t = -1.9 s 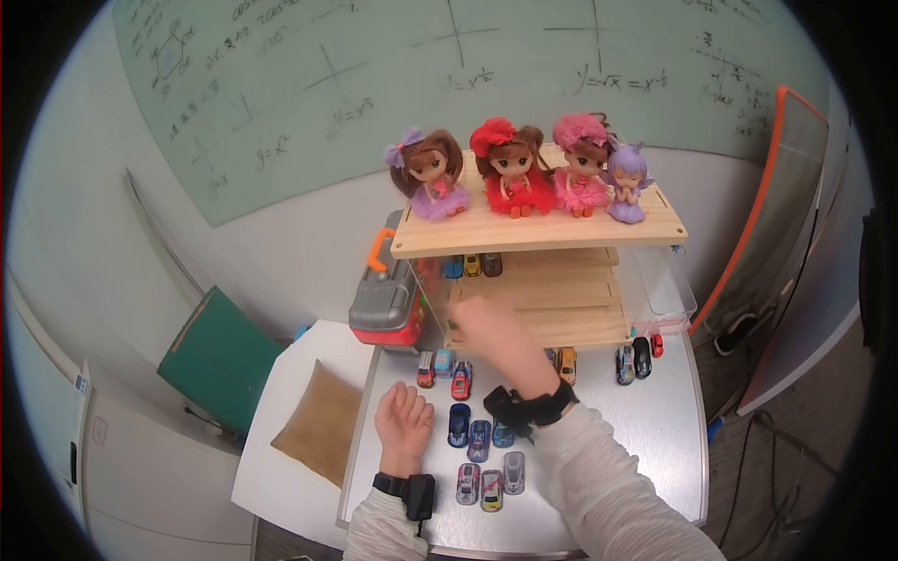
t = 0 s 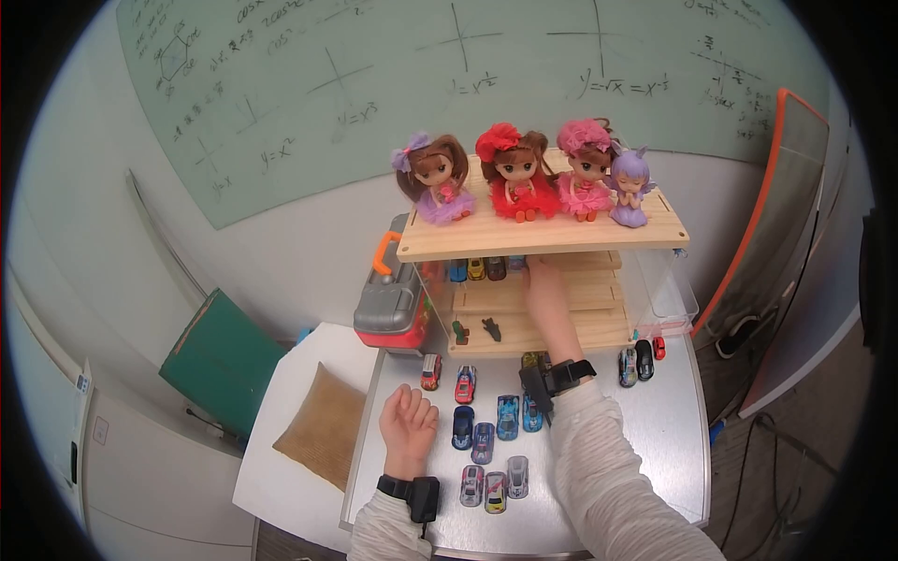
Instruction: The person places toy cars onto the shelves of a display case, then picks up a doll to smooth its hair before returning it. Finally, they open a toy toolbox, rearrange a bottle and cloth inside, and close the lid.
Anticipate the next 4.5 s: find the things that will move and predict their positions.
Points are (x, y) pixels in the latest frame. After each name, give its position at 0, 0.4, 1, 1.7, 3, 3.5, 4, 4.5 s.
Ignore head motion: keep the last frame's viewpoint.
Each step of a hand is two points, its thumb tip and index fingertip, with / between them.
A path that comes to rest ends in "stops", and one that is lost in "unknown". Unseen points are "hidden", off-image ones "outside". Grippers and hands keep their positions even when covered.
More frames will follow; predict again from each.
red and silver toy car: (431, 372) (431, 372) (426, 380) (427, 366) (532, 264) stops
right hand: (525, 272)/(528, 263) (524, 270)/(526, 266) (430, 382)/(433, 363) (435, 363)/(441, 342) (537, 266)/(536, 259) (533, 265)/(536, 261) (534, 268)/(538, 255) (455, 376)/(453, 375)

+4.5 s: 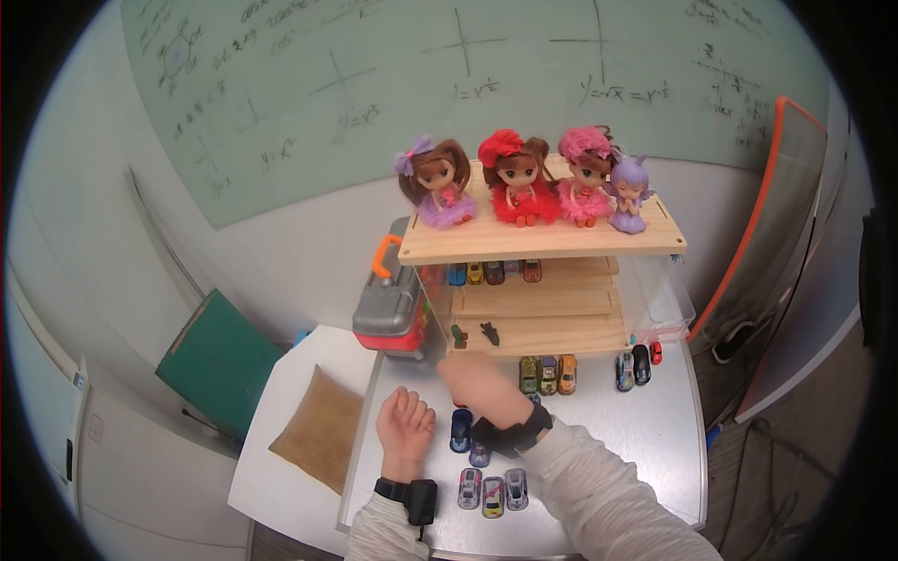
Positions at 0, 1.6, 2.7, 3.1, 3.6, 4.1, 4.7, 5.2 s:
red, white and blue toy car: (459, 401) (556, 269) stops
bright blue patterned toy car: (505, 422) (505, 422) (505, 422) (508, 389) (510, 344) (589, 268) stops
right hand: (453, 379)/(452, 378) (555, 276)/(555, 262) (491, 392)/(491, 381) (490, 437)/(487, 423) (514, 346)/(506, 327) (580, 273)/(590, 259) (580, 271)/(590, 260) (573, 273)/(581, 271)

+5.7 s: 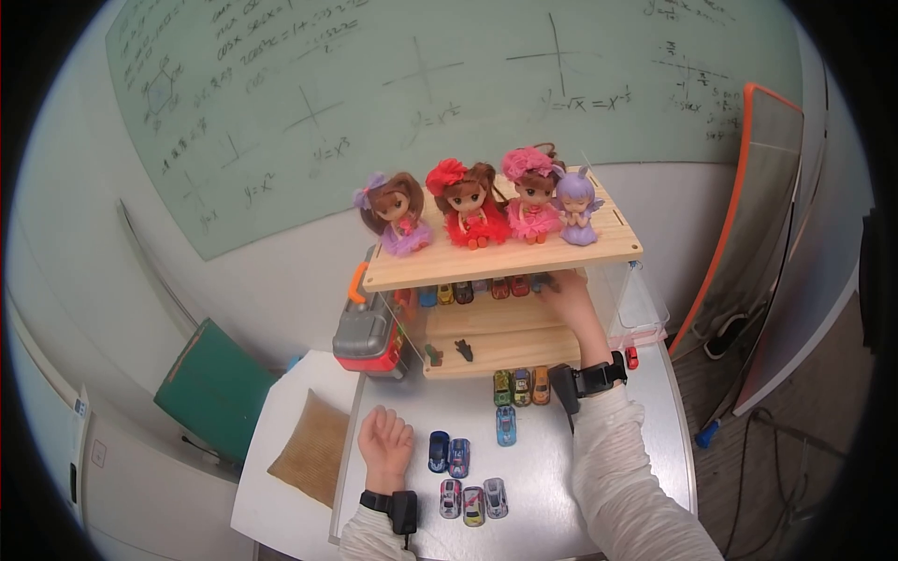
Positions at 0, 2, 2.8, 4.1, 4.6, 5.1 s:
green toy car: (502, 387) hidden (467, 362) (557, 279) stops
right hand: (545, 287)/(546, 277) (488, 388)/(490, 377) (465, 387)/(460, 379) (560, 281)/(563, 268) (565, 279)/(559, 274) (551, 292)/(555, 281)

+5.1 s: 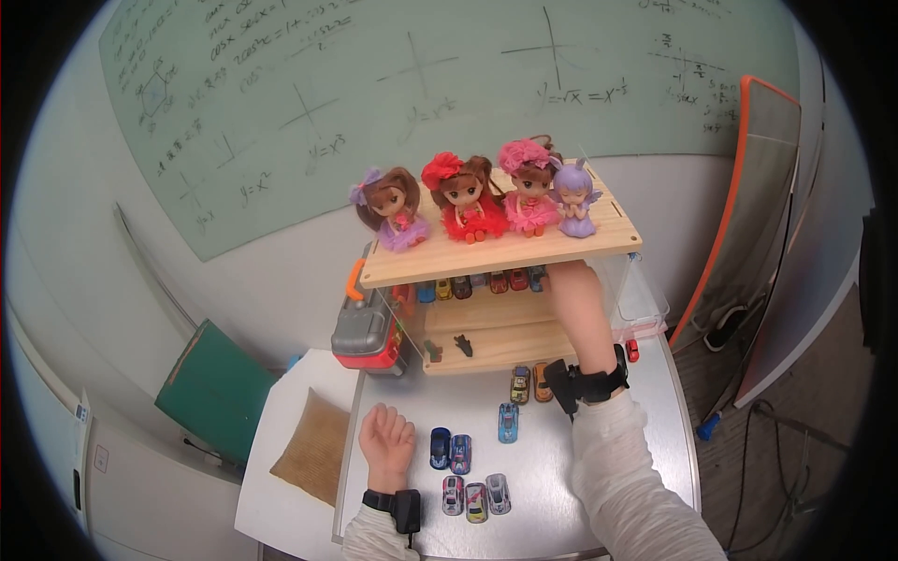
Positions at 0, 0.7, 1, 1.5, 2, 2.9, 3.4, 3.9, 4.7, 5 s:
yellow and grey toy car: (519, 384) hidden hidden hidden (487, 346) hidden hidden (570, 271) stops
right hand: (550, 285)/(553, 274) (497, 385)/(496, 380) (495, 382)/(492, 374) (485, 382)/(483, 374) (484, 375)/(483, 369) (573, 259)/(573, 254) (572, 269)/(566, 261) (578, 270)/(573, 263) (470, 406)/(465, 389) (445, 460)/(431, 441)

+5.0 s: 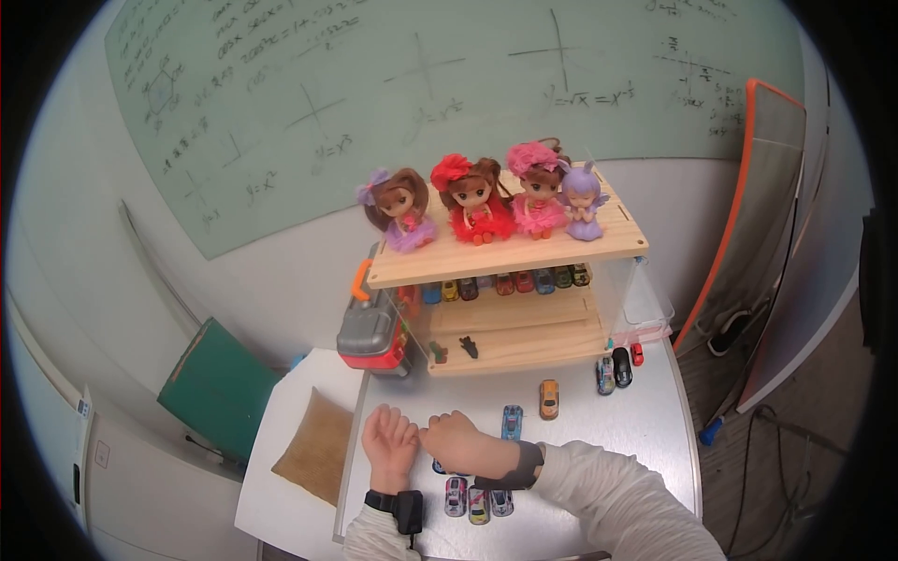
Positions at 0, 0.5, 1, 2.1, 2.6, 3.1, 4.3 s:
dark blue toy car: (438, 464) (435, 437) (431, 399) (466, 319) (451, 320) (437, 322) (438, 322)
right hand: (449, 461)/(435, 442) (446, 450)/(434, 423) (439, 421)/(435, 418) (469, 340)/(462, 326) (465, 345)/(452, 333) (461, 355)/(442, 330) (466, 352)/(454, 341)

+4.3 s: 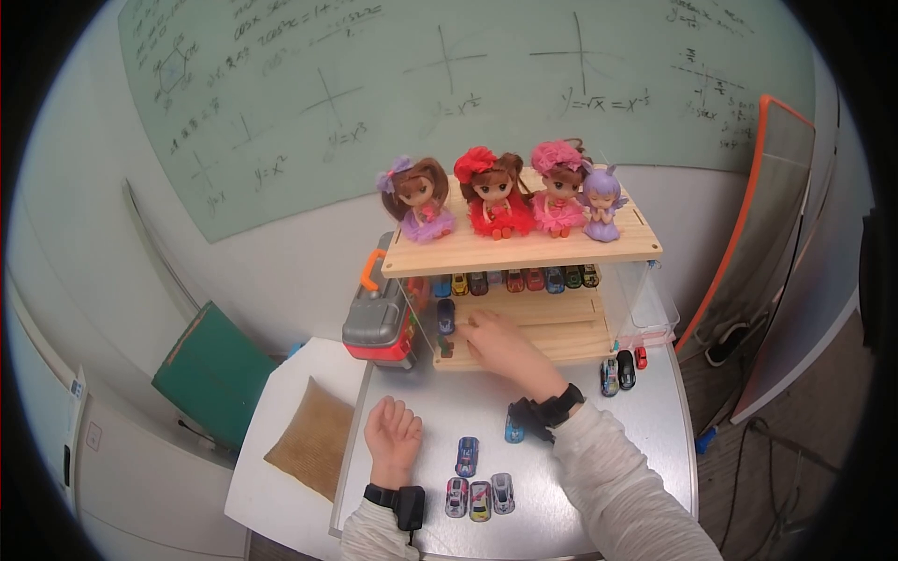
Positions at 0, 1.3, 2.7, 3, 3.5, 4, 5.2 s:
blue and purple toy car: (467, 456) (441, 396) (478, 311) (472, 315) stops
right hand: (475, 347)/(462, 335) (447, 413)/(436, 407) (488, 334)/(473, 318) (481, 332)/(471, 321) (481, 345)/(475, 334) (480, 365)/(476, 351) (463, 380)/(459, 378)

